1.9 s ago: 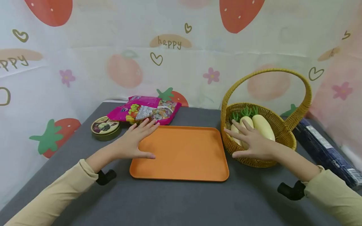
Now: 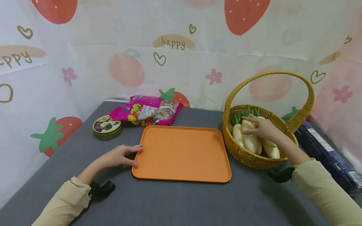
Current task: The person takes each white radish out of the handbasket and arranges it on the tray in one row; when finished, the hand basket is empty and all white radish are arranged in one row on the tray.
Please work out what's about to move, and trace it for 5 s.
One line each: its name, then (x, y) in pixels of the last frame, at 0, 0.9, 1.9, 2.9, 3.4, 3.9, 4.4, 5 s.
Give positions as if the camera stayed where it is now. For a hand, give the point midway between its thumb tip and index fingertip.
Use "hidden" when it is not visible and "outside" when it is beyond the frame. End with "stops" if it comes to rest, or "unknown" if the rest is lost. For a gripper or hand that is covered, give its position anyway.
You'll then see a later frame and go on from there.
white radish with green top: (249, 136) (250, 136) (250, 137) (249, 134) (246, 130) stops
right hand: (236, 124) (235, 128) (234, 131) (233, 126) (233, 119) stops

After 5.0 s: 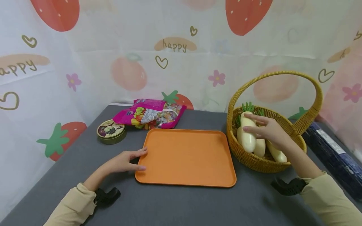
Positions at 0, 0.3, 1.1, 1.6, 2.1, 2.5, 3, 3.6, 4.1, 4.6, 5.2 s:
white radish with green top: (248, 132) (248, 132) (245, 139) (245, 142) (244, 149) (245, 155) (239, 157) (229, 151) (221, 146) (207, 146) (192, 145)
right hand: (238, 120) (238, 120) (236, 125) (235, 129) (234, 135) (234, 140) (229, 143) (219, 137) (212, 131) (199, 132) (185, 132)

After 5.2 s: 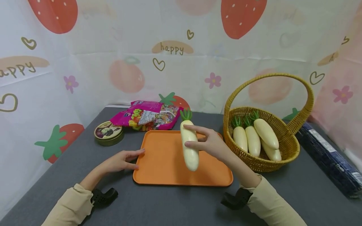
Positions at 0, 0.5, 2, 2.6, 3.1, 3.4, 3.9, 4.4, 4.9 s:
white radish with green top: (189, 145) (176, 147) (148, 159) stops
right hand: (182, 132) (171, 134) (144, 145) (143, 148) (144, 148) (145, 148) (145, 148) (148, 144) (157, 146)

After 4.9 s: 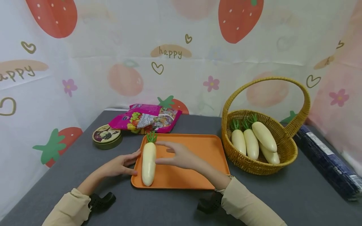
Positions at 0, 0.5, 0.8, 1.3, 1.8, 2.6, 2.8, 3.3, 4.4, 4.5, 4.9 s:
right hand: (155, 149) (173, 146) (181, 143) (205, 132) (225, 120) (243, 118) (243, 120) (244, 127) (248, 130) (248, 129) (247, 126)

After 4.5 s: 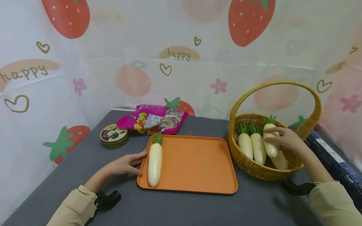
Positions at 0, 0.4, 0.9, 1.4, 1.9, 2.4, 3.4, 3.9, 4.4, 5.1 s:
white radish with green top: (271, 141) (268, 138) (262, 148) (256, 158) (241, 165) (227, 163) (201, 160) (190, 164) (181, 166) (173, 165)
right hand: (256, 132) (255, 129) (250, 138) (242, 146) (227, 153) (214, 151) (193, 150) (181, 155) (173, 158) (165, 157)

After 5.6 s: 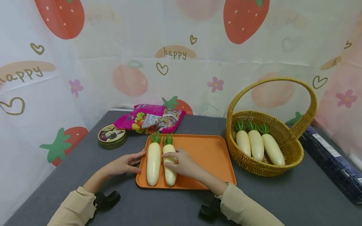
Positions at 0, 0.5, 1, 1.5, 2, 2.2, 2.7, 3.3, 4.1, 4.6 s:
right hand: (162, 157) (162, 154) (164, 155) (164, 154) (164, 152) (164, 152) (164, 155) (168, 151) (174, 150) (190, 149)

